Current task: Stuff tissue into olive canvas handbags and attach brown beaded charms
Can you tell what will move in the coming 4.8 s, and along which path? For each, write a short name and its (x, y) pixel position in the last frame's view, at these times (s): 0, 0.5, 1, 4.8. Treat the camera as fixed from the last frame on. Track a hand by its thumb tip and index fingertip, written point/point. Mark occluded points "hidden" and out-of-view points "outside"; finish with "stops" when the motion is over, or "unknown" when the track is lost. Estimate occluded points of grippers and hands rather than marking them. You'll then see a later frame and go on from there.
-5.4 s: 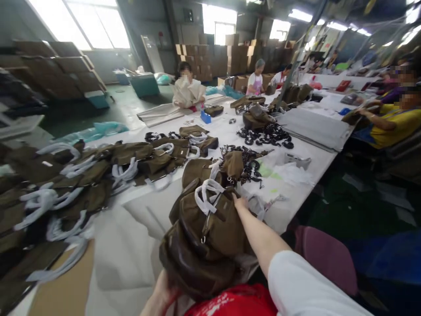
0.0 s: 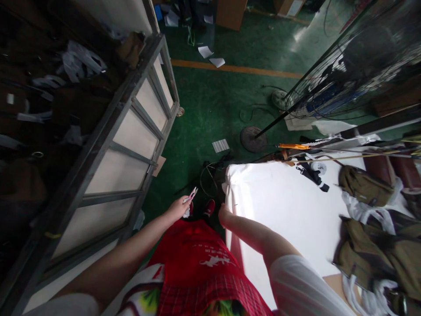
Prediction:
left hand: (194, 199)/(192, 201) (241, 227)/(243, 222) (241, 227)/(243, 225) outside

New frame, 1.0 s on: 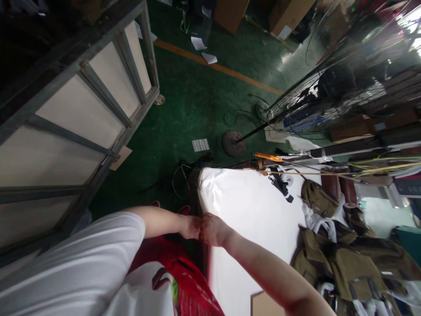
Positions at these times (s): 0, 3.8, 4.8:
left hand: (206, 240)/(209, 236) outside outside

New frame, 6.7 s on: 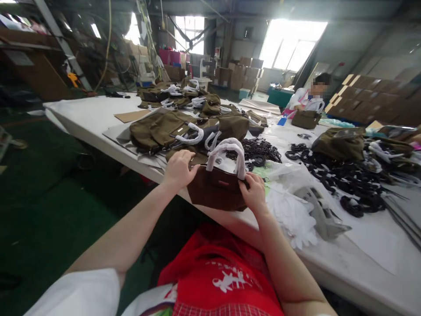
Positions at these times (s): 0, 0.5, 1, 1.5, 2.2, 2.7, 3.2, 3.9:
small olive canvas handbag: (218, 188) (214, 195) (214, 200) (228, 199) (234, 197) (216, 192) (199, 189) (209, 185)
small green paper slip: hidden hidden hidden hidden hidden hidden (265, 184) (256, 168)
left hand: (198, 163)/(195, 153) (196, 183)/(194, 180) (218, 186)/(219, 189) (224, 174)/(224, 178) (237, 184)/(234, 180) (209, 182)/(208, 179) (196, 176)/(194, 173) (202, 175)/(200, 173)
right hand: (240, 181)/(239, 178) (254, 190)/(239, 193) (229, 201)/(222, 192) (230, 200)/(229, 212) (241, 191)/(239, 196) (220, 204)/(218, 202) (266, 190)/(268, 191) (258, 163)/(256, 169)

